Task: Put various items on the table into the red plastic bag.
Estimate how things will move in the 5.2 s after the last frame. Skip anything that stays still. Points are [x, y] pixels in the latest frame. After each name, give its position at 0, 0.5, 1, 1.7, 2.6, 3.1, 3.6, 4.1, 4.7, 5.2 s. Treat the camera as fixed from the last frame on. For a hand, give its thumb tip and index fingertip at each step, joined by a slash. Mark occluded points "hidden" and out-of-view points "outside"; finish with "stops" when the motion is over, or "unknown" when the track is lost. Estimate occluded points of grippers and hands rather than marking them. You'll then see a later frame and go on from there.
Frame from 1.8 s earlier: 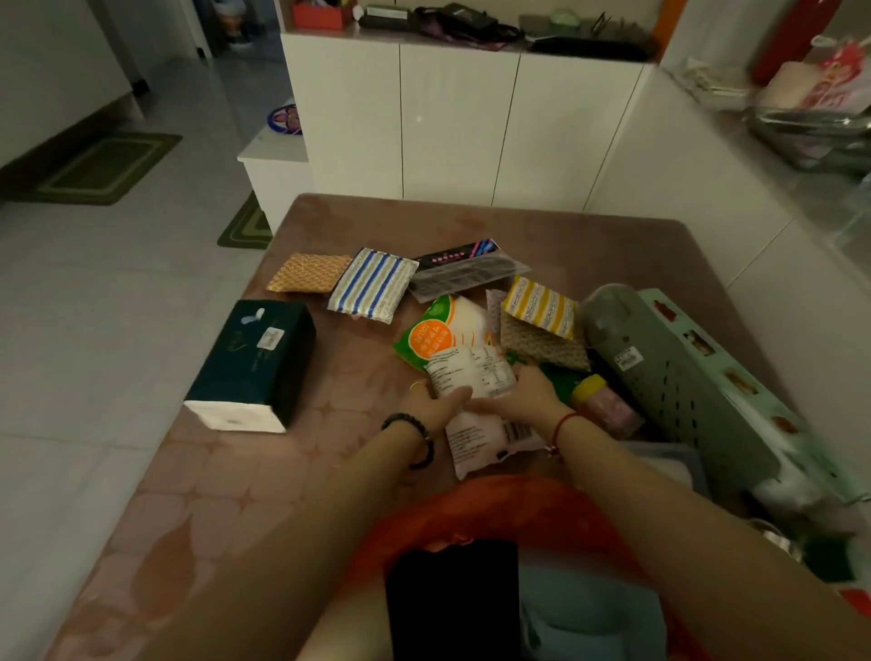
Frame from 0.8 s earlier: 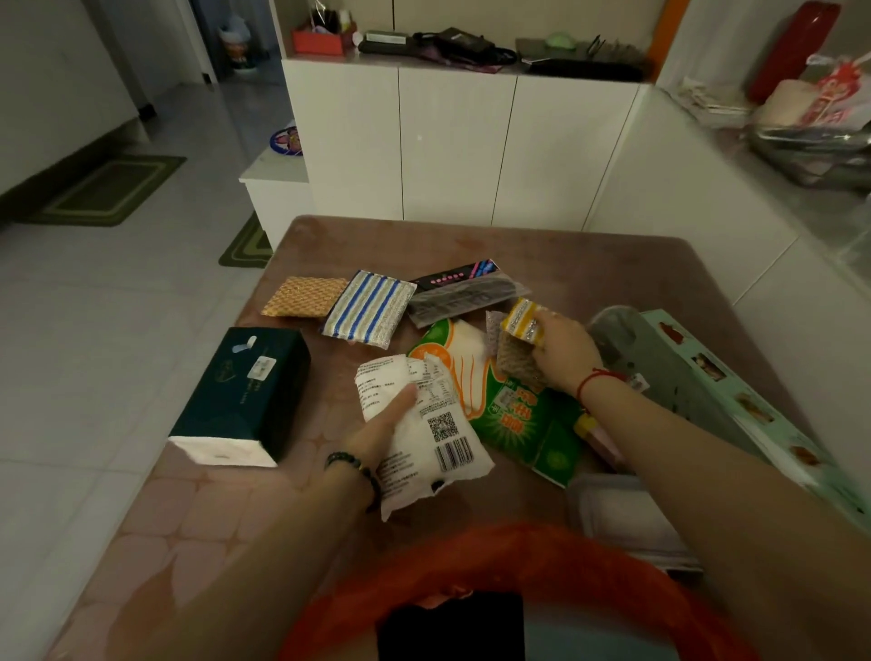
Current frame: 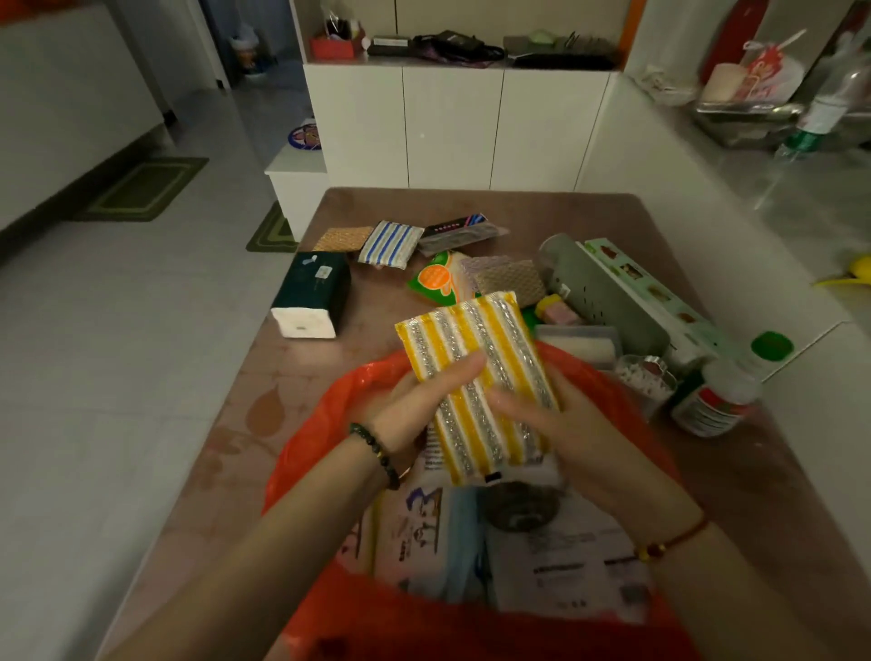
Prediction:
white printed packet: [490, 477] [424, 539] hidden hidden hidden hidden hidden hidden hidden hidden
yellow striped sponge: [476, 386] [400, 448] [361, 504] [335, 508] stops
brown woven sponge: [508, 281] [508, 281] [508, 281] [502, 296] [489, 278] [481, 308] [484, 247] [498, 410] [425, 460] [421, 474]
green and orange glove packet: [456, 282] [456, 282] [456, 282] [456, 282] [456, 282] [472, 298] [470, 221] [499, 453] [450, 520] [478, 508]
red plastic bag: [470, 511] [487, 484] [466, 492] [486, 436] [486, 436] [486, 436] [486, 436] [451, 515] [451, 497] [456, 456]
left hand: [496, 353]/[493, 345] [300, 454]/[281, 429] [305, 426]/[288, 404] [478, 277]/[459, 264] [457, 230]/[461, 232] [454, 279]/[444, 295] [455, 217]/[434, 203] [400, 394]/[382, 357] [399, 344]/[389, 357] [444, 282]/[439, 283]
right hand: [482, 390]/[493, 344] [395, 462]/[413, 430] [387, 482]/[401, 482] [504, 295]/[507, 253] [480, 255]/[487, 226] [462, 276]/[483, 263] [471, 222]/[495, 191] [488, 381]/[502, 356] [420, 417]/[487, 369] [590, 338]/[588, 287]

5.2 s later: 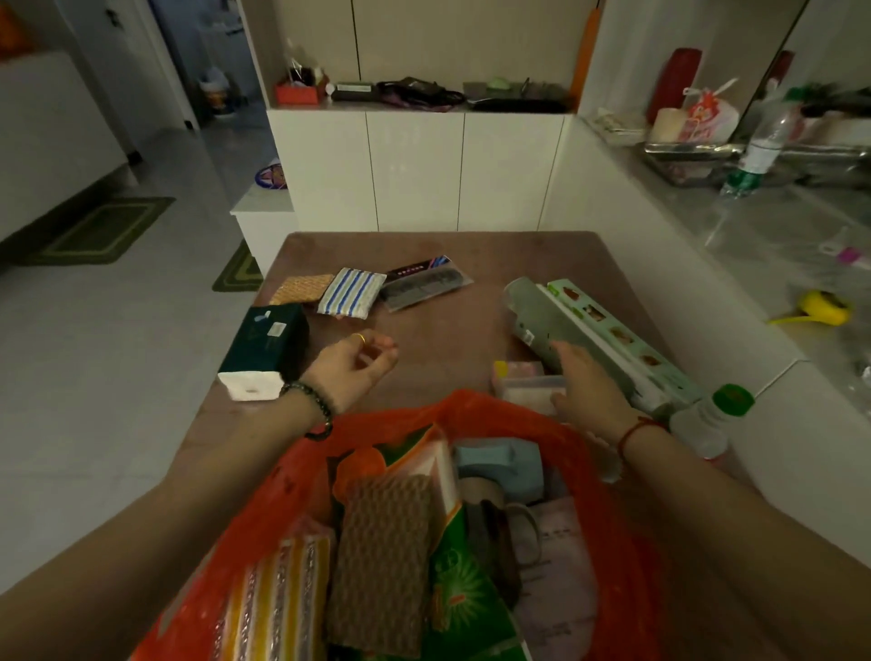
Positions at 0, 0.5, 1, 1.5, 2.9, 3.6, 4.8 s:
lint roller with clear cover: [531, 394] [521, 384] [571, 243] [515, 481] [545, 507] stops
small pink jar with yellow lid: [517, 369] [517, 369] [517, 369] [517, 369] [517, 369] [508, 374] [614, 569]
red plastic bag: [415, 538] [433, 516] [427, 561] [445, 575] [481, 550] [498, 517] [441, 582]
left hand: [397, 346]/[394, 345] [462, 391]/[459, 377] [459, 425]/[444, 387] [494, 398]/[487, 404] [522, 411]/[511, 354] [501, 424]/[505, 414] [474, 433]/[473, 428]
right hand: [553, 393]/[549, 339] [523, 410]/[513, 362] [550, 288]/[588, 193] [523, 524]/[496, 417] [657, 635]/[660, 637] [504, 393]/[493, 348] [594, 612]/[623, 527]

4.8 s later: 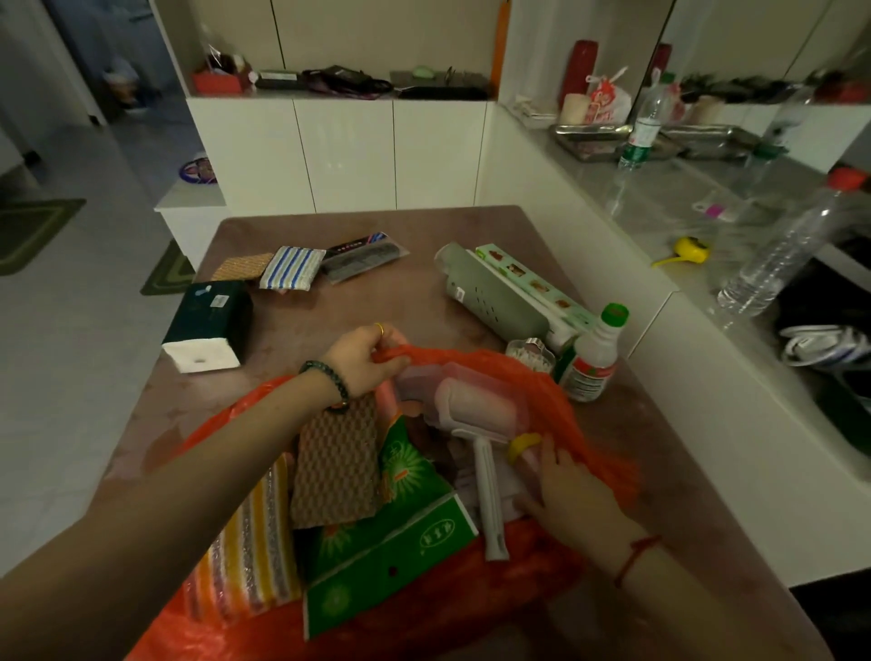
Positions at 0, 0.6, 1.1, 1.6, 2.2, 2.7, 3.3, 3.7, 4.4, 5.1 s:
clear cotton swab container: [529, 357] [530, 358] [526, 359] [531, 317] [481, 382] [546, 453] [558, 470] [537, 468] [513, 484] [513, 484]
red plastic bag: [395, 504] [392, 494] [381, 477] [381, 477] [381, 477] [362, 495] [372, 496] [374, 499] [421, 488] [328, 429]
left hand: [408, 357]/[406, 352] [408, 358]/[400, 343] [517, 338]/[502, 320] [540, 304]/[518, 310] [487, 347]/[491, 360] [588, 457]/[534, 443] [570, 459]/[522, 450] [522, 466]/[510, 489] [380, 331]/[393, 318] [202, 310]/[173, 316]
right hand: [515, 488]/[536, 423] [526, 366]/[545, 352] unknown

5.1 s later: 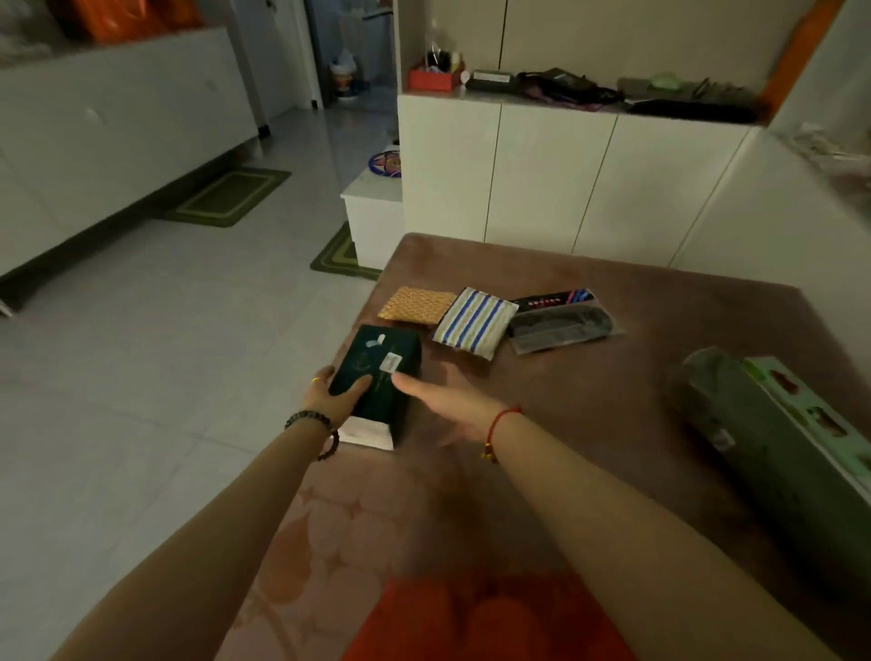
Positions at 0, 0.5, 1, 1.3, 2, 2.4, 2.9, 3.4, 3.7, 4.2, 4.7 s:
dark green tissue pack: [373, 383] [430, 370] outside outside outside stops
blue striped sponge: [475, 322] [475, 322] [475, 322] [475, 322] [475, 322] [475, 322] [476, 327] [471, 318] [459, 326] [444, 328] [455, 351]
red plastic bag: [490, 620] [490, 620] outside outside [587, 631] stops
left hand: [370, 374]/[336, 365] [416, 400]/[383, 364] outside/[596, 574] [630, 635]/outside [518, 449]/[509, 459] [440, 315]/[423, 298] [436, 309]/[390, 290] [438, 335]/[420, 304] [454, 304]/[426, 308] [457, 307]/[427, 322] [465, 330]/[446, 343]
right hand: [391, 376]/[431, 364] [427, 394]/[462, 344] unknown

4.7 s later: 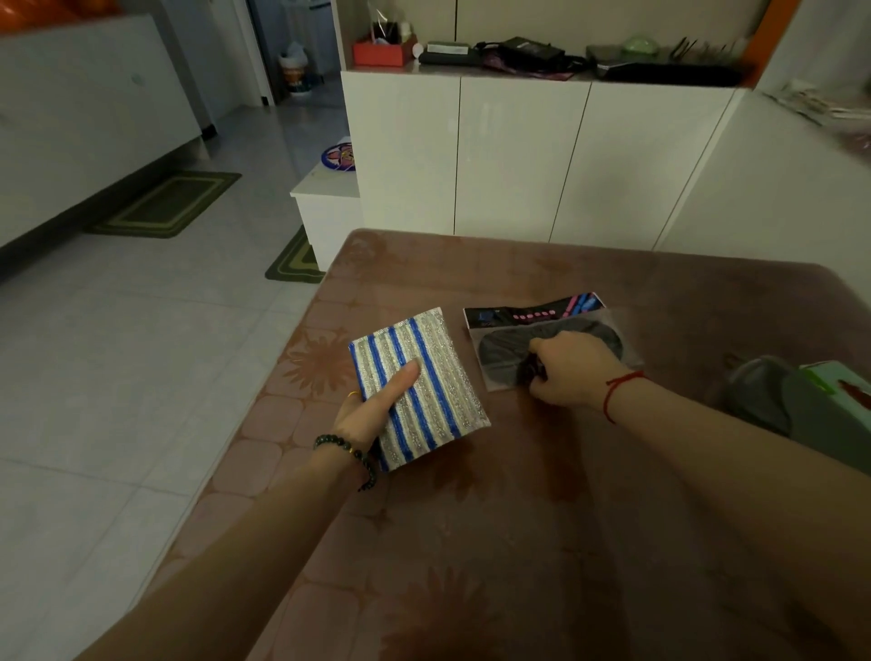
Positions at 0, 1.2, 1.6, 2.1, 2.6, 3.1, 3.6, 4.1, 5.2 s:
blue striped sponge: [418, 387] [536, 446] hidden hidden outside outside stops
packaged black eye mask: [547, 341] [593, 536] outside outside outside outside stops
grey-green perforated holder: [789, 406] [789, 406] [789, 406] [789, 406] [789, 406] [789, 406] [798, 476] [750, 465] outside
right hand: [527, 371]/[533, 358] [578, 624]/[566, 446] unknown

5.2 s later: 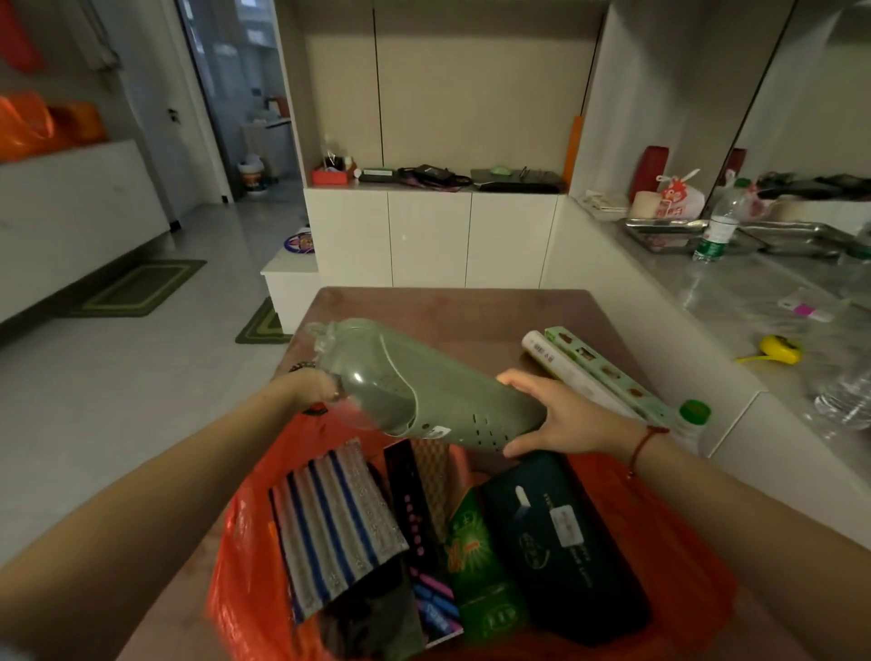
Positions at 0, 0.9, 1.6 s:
grey-green perforated holder: [429, 388] [442, 424] [448, 431]
red plastic bag: [463, 538] [467, 516] [463, 529]
left hand: [341, 390]/[326, 371] [415, 366]/[418, 362] [413, 372]/[411, 388]
right hand: [497, 451]/[486, 397] [478, 407]/[480, 400] [575, 393]/[602, 417]

